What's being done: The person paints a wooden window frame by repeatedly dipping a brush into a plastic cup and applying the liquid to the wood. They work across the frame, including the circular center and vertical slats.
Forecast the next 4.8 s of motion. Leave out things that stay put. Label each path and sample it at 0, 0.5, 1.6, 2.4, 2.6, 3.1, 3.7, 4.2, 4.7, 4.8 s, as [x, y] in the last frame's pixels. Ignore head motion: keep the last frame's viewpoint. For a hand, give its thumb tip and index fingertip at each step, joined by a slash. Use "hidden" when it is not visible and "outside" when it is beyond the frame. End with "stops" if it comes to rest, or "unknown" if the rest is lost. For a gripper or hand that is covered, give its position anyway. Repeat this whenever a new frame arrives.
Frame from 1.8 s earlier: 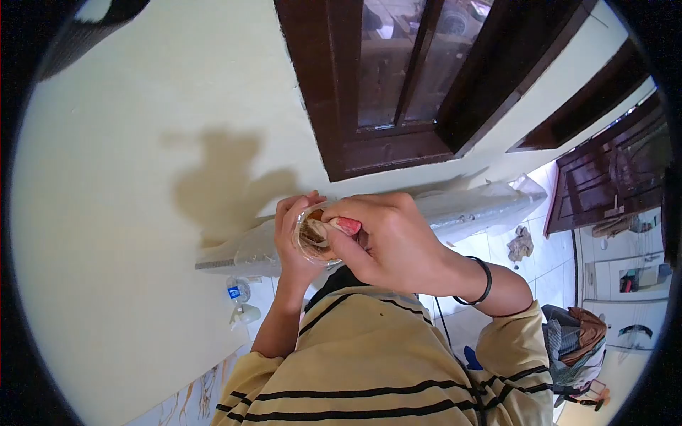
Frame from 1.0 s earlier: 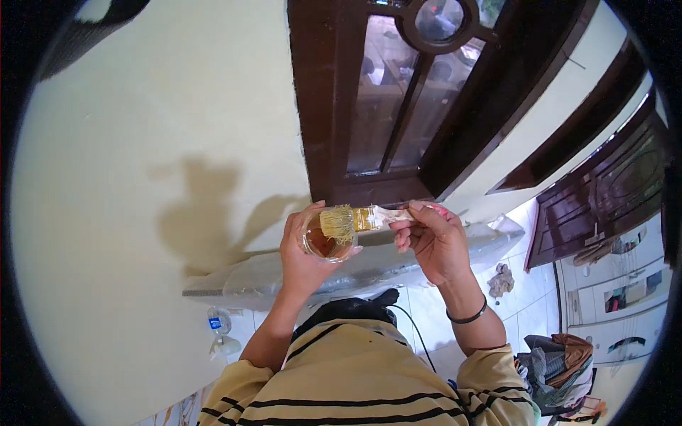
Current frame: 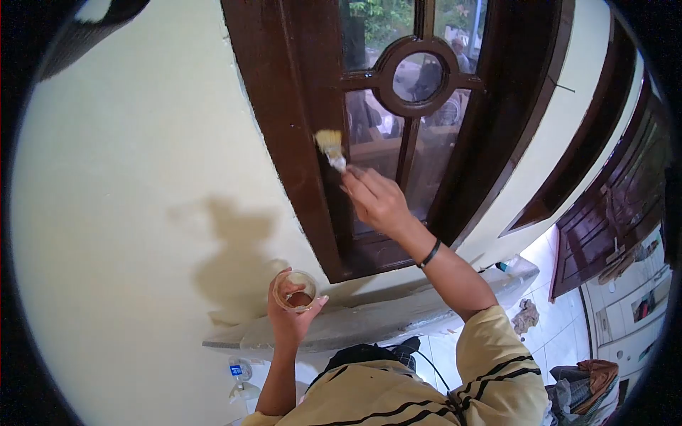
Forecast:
clear plastic cup: [295, 292] [293, 294] [292, 300] stops
paintbrush with red-tipped handle: [340, 165] [341, 16] [345, 138] [479, 255] [479, 247] [398, 37] [365, 82] [348, 94] [350, 38] [344, 41]
left hand: [324, 299]/[290, 273] [323, 302]/[286, 274] [322, 309]/[286, 281] [319, 311]/[282, 282] [317, 311]/[281, 282] [316, 311]/[279, 282] [318, 310]/[282, 281] stops
right hand: [351, 183]/[348, 173] [350, 40]/[347, 27] [354, 154]/[349, 139] [494, 375]/[540, 268] [496, 383]/[534, 263] [403, 44]/[409, 36] [369, 84]/[376, 78] [362, 114]/[362, 107] [360, 63]/[356, 51] [357, 69]/[352, 54]

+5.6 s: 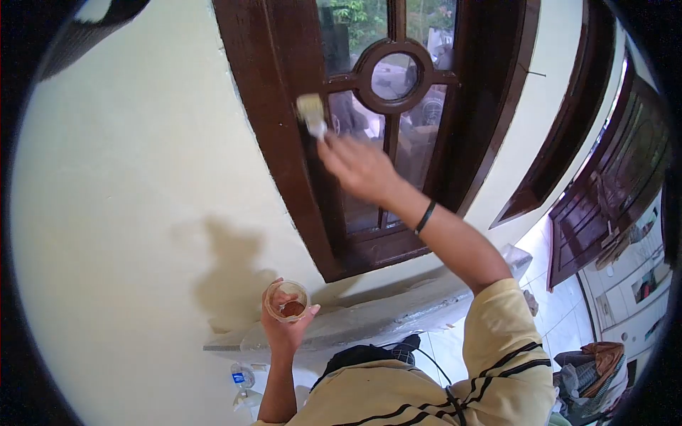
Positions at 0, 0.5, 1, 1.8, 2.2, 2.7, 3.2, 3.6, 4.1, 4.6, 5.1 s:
clear plastic cup: [286, 301] [281, 304] [280, 305] [315, 310] [313, 319] [314, 307] [311, 302] [299, 311] [286, 315] [292, 314] [295, 314]
paintbrush with red-tipped handle: [318, 130] [320, 127] [337, 213] [328, 312] [323, 321] [349, 298] [350, 288] [365, 232] [351, 232] [353, 233] [339, 223]
left hand: [315, 308]/[280, 282] [311, 310]/[275, 284] [311, 312]/[275, 285] [337, 313]/[305, 285] [338, 321]/[310, 294] [339, 315]/[307, 283] [336, 310]/[303, 278] [325, 316]/[293, 288] [312, 321]/[278, 296] [317, 319]/[285, 295] [320, 320]/[288, 298]
right hand: [335, 162]/[327, 145] [336, 153]/[332, 146] [350, 228]/[341, 219] [332, 312]/[331, 308] [322, 322]/[323, 317] [374, 282]/[365, 286] [379, 273]/[369, 277] [378, 223]/[375, 228] [347, 217]/[361, 222] [349, 231]/[358, 231] [344, 231]/[344, 227]

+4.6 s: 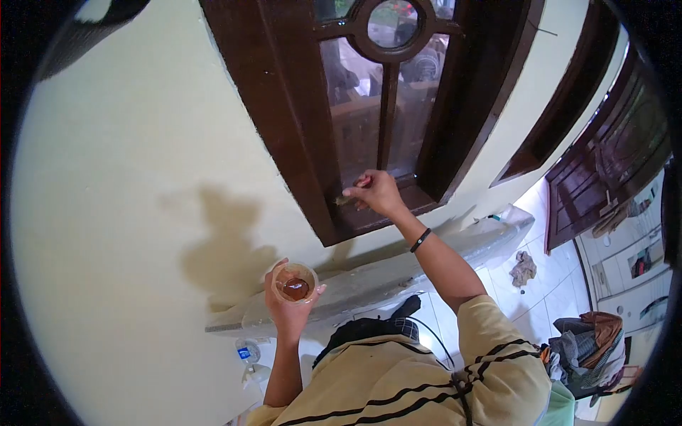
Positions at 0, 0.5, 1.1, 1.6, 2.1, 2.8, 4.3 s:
clear plastic cup: [293, 284] [297, 284] [295, 286] [293, 293] [296, 299] [290, 301] [275, 295]
paintbrush with red-tipped handle: [353, 192] [338, 180] [352, 148] [348, 198] [337, 176] [338, 190] [335, 144]
left hand: [321, 288]/[284, 265] [324, 289]/[288, 267] [324, 290]/[288, 266] [323, 298]/[289, 273] [324, 303]/[289, 280] [319, 305]/[284, 280] [305, 297]/[269, 273]
right hand: [348, 189]/[358, 189] [344, 189]/[343, 184] [356, 165]/[355, 151] [351, 211]/[350, 198] [343, 193]/[339, 181] [343, 202]/[340, 193] [346, 142]/[345, 143]

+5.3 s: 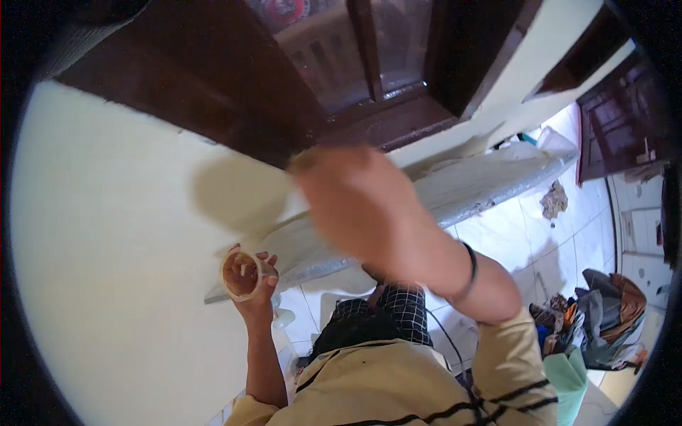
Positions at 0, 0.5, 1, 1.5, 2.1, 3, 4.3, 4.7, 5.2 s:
clear plastic cup: [242, 275] [252, 275] [253, 304] [256, 318] [255, 314] [256, 314] [257, 297] [290, 259] [272, 275]
paintbrush with red-tipped handle: [302, 162] [359, 240] [315, 114] [227, 43] [228, 54] [257, 67] [318, 123] [336, 310] [265, 305]
left hand: [277, 277]/[237, 246] [285, 274]/[245, 250] [288, 303]/[242, 279] [284, 314]/[245, 292] [286, 309]/[244, 288] [288, 310]/[244, 287] [294, 297]/[246, 269] [329, 264]/[279, 230] [304, 274]/[263, 239]
right hand: [314, 202]/[309, 193] [369, 331]/[390, 320] [341, 139]/[329, 125] [255, 80]/[233, 58] [252, 81]/[240, 67] [276, 97]/[262, 78] [338, 143]/[323, 130] [353, 315]/[353, 291] [262, 315]/[269, 303]

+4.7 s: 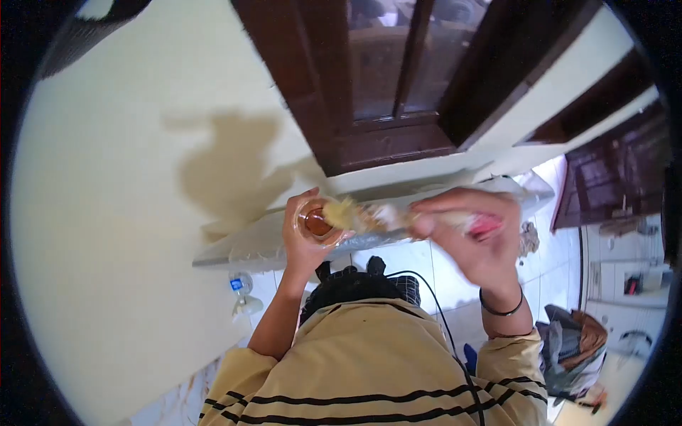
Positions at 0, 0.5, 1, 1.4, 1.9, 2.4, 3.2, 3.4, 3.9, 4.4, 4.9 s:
clear plastic cup: [319, 220] [305, 228] [284, 227] [284, 224] [297, 214] [281, 198] [269, 200] stops
paintbrush with red-tipped handle: [405, 219] [324, 233] [297, 230] [298, 226] [336, 219] [385, 157] [357, 126] [364, 119] [358, 153] [358, 109] [356, 149]
left hand: [349, 231]/[316, 194] [332, 233]/[308, 195] [310, 230]/[292, 195] [307, 228]/[291, 192] [317, 229]/[300, 184] [303, 215]/[286, 178] [294, 217]/[273, 180] stops
right hand: [418, 220]/[417, 208] [321, 240]/[327, 233] [295, 236]/[301, 226] [291, 227]/[298, 222] [361, 213]/[352, 220] [395, 163]/[387, 164] [362, 131]/[358, 130] [371, 129]/[366, 126] [359, 153]/[358, 151] [364, 122]/[360, 118] [357, 148]/[357, 149]

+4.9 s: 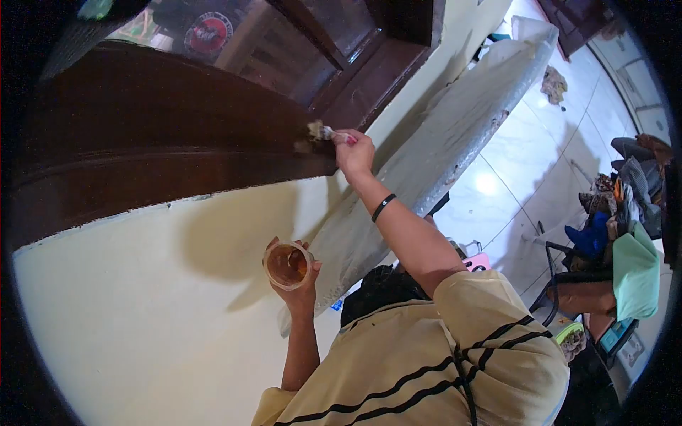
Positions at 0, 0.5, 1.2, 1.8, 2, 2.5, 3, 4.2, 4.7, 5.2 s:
clear plastic cup: [288, 265] [288, 269] [288, 273] [289, 271] [288, 272] [286, 272] [285, 270] [282, 276] stops
paintbrush with red-tipped handle: [331, 134] [280, 111] [272, 107] [291, 115] [294, 114] [270, 110] [321, 130] [229, 116] [208, 113] [163, 105]
left hand: [320, 262]/[274, 241] [320, 264]/[275, 243] [321, 268]/[274, 249] [322, 266]/[274, 246] [321, 266]/[274, 246] [317, 267]/[272, 246] [316, 266]/[271, 244] [311, 272]/[268, 250] [305, 275]/[261, 254] [306, 272]/[262, 252]
right hand: [331, 133]/[332, 133] [290, 122]/[287, 113] [296, 127]/[280, 114] [313, 131]/[304, 126] [317, 135]/[308, 130] [299, 133]/[278, 117] [337, 144]/[327, 137] [271, 132]/[249, 125] [244, 119]/[240, 118] [217, 115]/[185, 115]

